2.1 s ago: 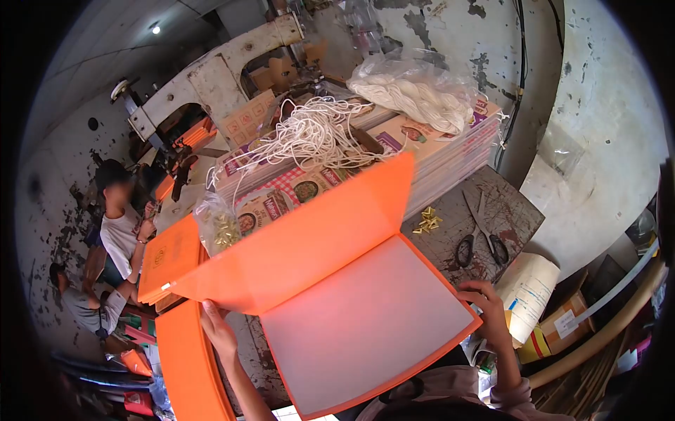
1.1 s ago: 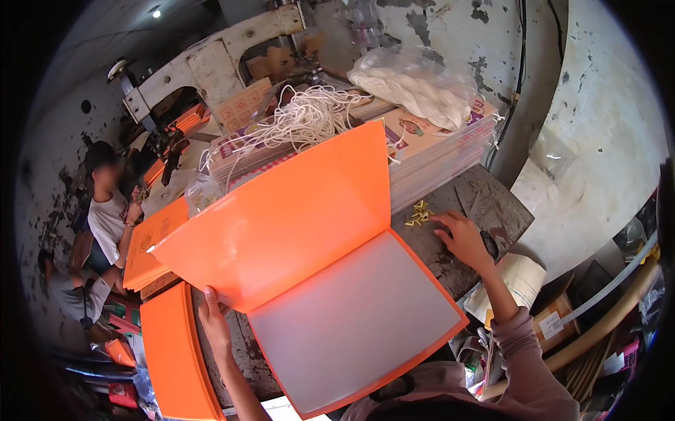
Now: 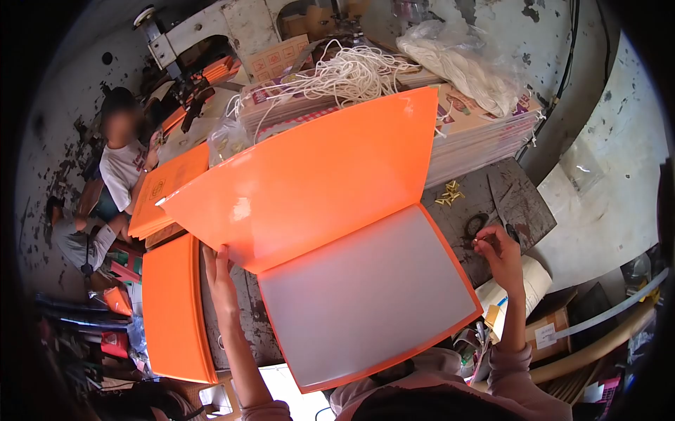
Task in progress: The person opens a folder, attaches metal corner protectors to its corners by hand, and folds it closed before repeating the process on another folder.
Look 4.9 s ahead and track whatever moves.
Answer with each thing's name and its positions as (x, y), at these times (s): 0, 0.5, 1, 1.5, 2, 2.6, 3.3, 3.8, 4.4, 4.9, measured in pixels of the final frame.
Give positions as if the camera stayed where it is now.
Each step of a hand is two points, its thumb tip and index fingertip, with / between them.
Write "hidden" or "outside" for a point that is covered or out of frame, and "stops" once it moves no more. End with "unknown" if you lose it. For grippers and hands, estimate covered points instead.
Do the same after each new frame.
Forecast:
orange folder with clear sleeves: (340, 238) (346, 256) (346, 250) (354, 239) (372, 233) (378, 226) stops
gold metal corner protector: (475, 241) (454, 225) (423, 202) (461, 259) (486, 302) (490, 312) (487, 308) (484, 311) stops
left hand: (216, 247)/(216, 237) outside outside (374, 334)/(354, 292) (329, 264)/(326, 220) (330, 239)/(321, 206) (329, 239)/(319, 207) unknown
right hand: (481, 243)/(479, 239) (451, 246)/(436, 214) (432, 197)/(411, 158) (438, 196)/(419, 160) (483, 308)/(484, 298) (495, 319)/(494, 311) (486, 317)/(488, 309) (484, 318)/(485, 311) stops

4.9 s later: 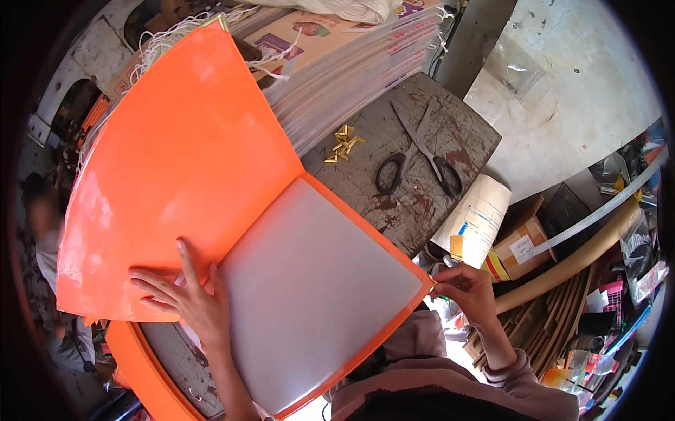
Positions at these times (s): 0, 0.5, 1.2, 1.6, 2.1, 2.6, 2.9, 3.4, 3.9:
orange folder with clear sleeves: (257, 224) (257, 220) (257, 219) (259, 220) (257, 221) (259, 219) (256, 218) (233, 248) hidden
left hand: (209, 265)/(177, 240) (210, 263)/(177, 238) (213, 260)/(178, 236) (220, 256)/(176, 237) (213, 261)/(179, 237) (217, 256)/(179, 234) (213, 258)/(181, 231) (208, 272)/(182, 242) unknown
right hand: (437, 288)/(437, 280) (431, 296)/(429, 275) (435, 289)/(436, 280) (431, 296)/(430, 276) (441, 276)/(416, 280) (435, 275)/(417, 281) (435, 272)/(417, 280) (400, 164)/(395, 158) (349, 162)/(353, 156)

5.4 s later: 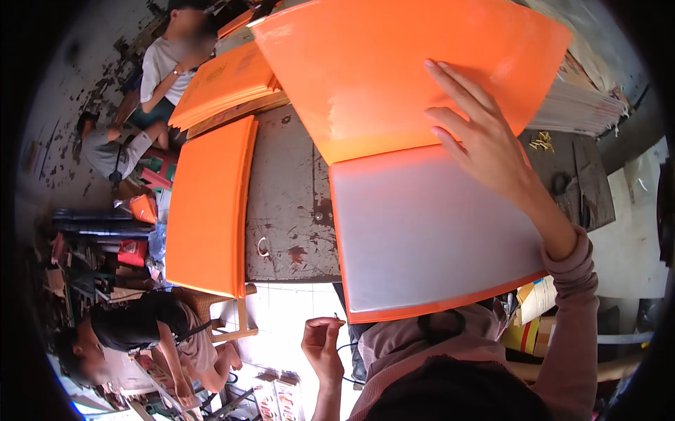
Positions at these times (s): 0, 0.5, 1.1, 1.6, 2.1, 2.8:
left hand: (334, 322)/(329, 319) (346, 326)/(342, 325) (350, 324)/(344, 323) (350, 321)/(340, 320) (358, 320)/(345, 313) (349, 321)/(340, 310)
right hand: (442, 130)/(441, 120) (443, 131)/(445, 121) (418, 153)/(418, 101) (411, 162)/(414, 107) (412, 161)/(414, 106) unknown

